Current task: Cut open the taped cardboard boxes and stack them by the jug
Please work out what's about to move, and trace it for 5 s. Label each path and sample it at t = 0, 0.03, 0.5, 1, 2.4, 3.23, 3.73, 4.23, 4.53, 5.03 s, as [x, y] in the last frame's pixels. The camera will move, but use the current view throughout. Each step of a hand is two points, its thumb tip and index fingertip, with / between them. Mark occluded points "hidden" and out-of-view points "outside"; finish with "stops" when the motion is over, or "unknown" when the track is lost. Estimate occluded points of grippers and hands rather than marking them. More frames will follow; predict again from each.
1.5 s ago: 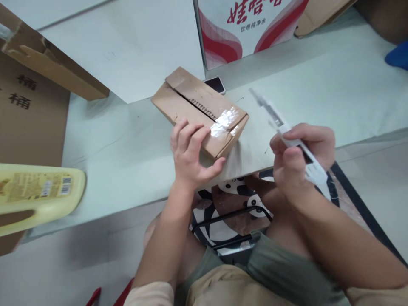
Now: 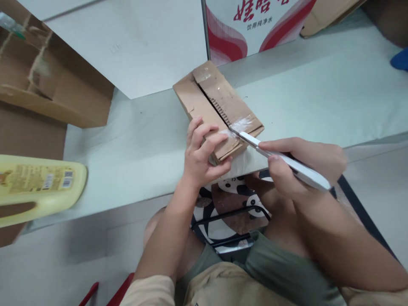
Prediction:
small cardboard box with taped ends: [217, 110] [217, 110] [217, 110] [206, 110] [210, 110] [210, 127] [196, 140] [191, 138] [182, 138] [184, 109]
white utility knife: [280, 159] [277, 159] [271, 162] [297, 127] hidden hidden hidden [249, 115] stops
left hand: [229, 158]/[226, 138] [229, 157]/[226, 138] [230, 157]/[226, 138] [222, 159]/[198, 126] [163, 134]/[175, 131] [166, 132]/[169, 134] unknown
right hand: [269, 154]/[255, 152] [268, 154]/[254, 151] [262, 154]/[250, 154] [281, 162]/[279, 137] [227, 152]/[233, 132] [268, 123]/[254, 127] [264, 121]/[263, 137] [256, 127]/[253, 142] [242, 135]/[245, 125] [249, 137]/[249, 135]

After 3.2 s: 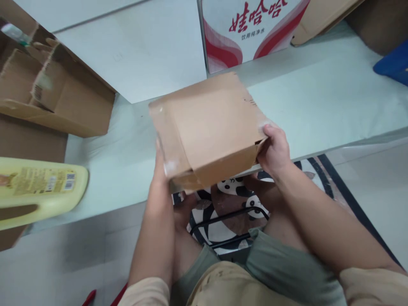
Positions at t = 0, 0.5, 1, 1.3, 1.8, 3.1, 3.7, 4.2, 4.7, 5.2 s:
small cardboard box with taped ends: [209, 129] [196, 142] [191, 140] [183, 140] [187, 113] [327, 6] stops
small cardboard box with torn flap: [64, 95] [64, 95] [64, 95] [64, 95] [64, 95] [64, 95] [64, 95] [74, 99] [143, 123] [194, 151]
right hand: [263, 124]/[251, 129] [259, 122]/[259, 138] [252, 129]/[249, 142] [239, 136]/[242, 127] [246, 137]/[245, 136] [315, 52]/[328, 39] [235, 111]/[238, 107] [76, 127]/[43, 105] [102, 159]/[115, 118] [196, 174]/[213, 133]

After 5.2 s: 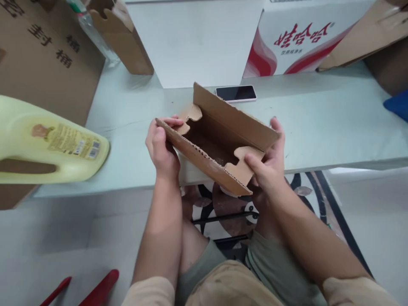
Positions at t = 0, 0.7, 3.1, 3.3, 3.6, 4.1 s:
small cardboard box with torn flap: [217, 143] [233, 153] [214, 114] [223, 101] [241, 114] [216, 128]
left hand: [156, 125]/[175, 124] [216, 111]/[210, 111] [176, 113]/[182, 112] [194, 117]/[198, 126] [217, 129]/[221, 150] [204, 126]/[193, 97]
right hand: [243, 155]/[264, 122] [283, 181]/[262, 150] [255, 157]/[245, 139] [254, 158]/[257, 128] [278, 150]/[271, 133] [265, 165]/[250, 151]

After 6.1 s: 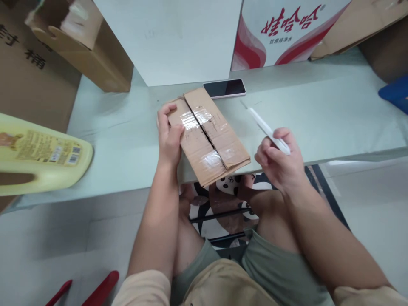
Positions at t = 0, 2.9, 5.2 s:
small cardboard box with torn flap: hidden [220, 138] [212, 145]
right hand: [265, 148]/[275, 142] [235, 184]/[230, 162] [270, 140]/[266, 148]

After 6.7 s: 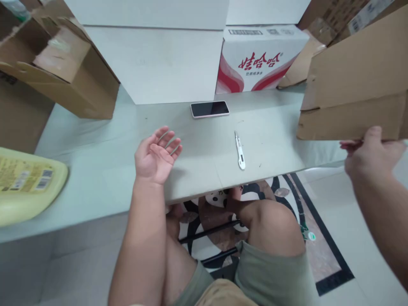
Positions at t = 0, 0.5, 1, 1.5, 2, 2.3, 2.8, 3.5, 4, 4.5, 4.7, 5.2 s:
small cardboard box with torn flap: [360, 85] [302, 72] stops
small cardboard box with shiny tape patches: [70, 72] [70, 72] [70, 72] [70, 82] [123, 137] [166, 163] [196, 141] [196, 151] [202, 150] [179, 109] [207, 112] [198, 144]
left hand: [155, 133]/[164, 129] [149, 124]/[161, 128] [101, 143]/[111, 150] [93, 149]/[96, 155] [19, 174]/[24, 168] [54, 143]/[73, 131] [133, 136]/[150, 135] [146, 133]/[153, 134] [168, 134]/[170, 129] [152, 134]/[158, 135] [171, 133]/[189, 152] [159, 132]/[147, 122]
right hand: [370, 133]/[377, 131] [285, 114]/[282, 113] [193, 142]/[190, 140] [76, 108]/[63, 99] [159, 153]/[157, 149] [216, 178]/[200, 183] [237, 151]/[235, 130] [239, 151]/[233, 143] [240, 153]/[240, 137] [230, 159]/[209, 148] [230, 165]/[218, 140] [235, 166]/[226, 161]

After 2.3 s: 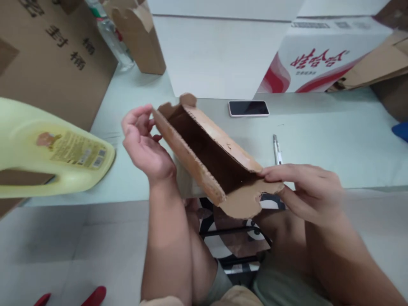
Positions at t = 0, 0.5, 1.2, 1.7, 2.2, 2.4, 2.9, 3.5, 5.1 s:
small cardboard box with shiny tape patches: [210, 157] [240, 139] [239, 149] [242, 149] [226, 103] [255, 110] [247, 143] [233, 152] [236, 154]
left hand: [128, 124]/[144, 114] [190, 125]/[206, 127] [214, 124]/[209, 126] [216, 128]/[218, 123] [199, 126]/[201, 128] [219, 127]/[227, 149] [212, 125]/[197, 113] [223, 140]/[208, 129] [223, 138]/[213, 131]
right hand: [273, 182]/[262, 184] [295, 156]/[296, 132] [297, 157]/[287, 146] [298, 159]/[297, 140] [288, 164]/[256, 148] [287, 170]/[274, 141] [293, 172]/[279, 165] [296, 164]/[279, 161] unknown

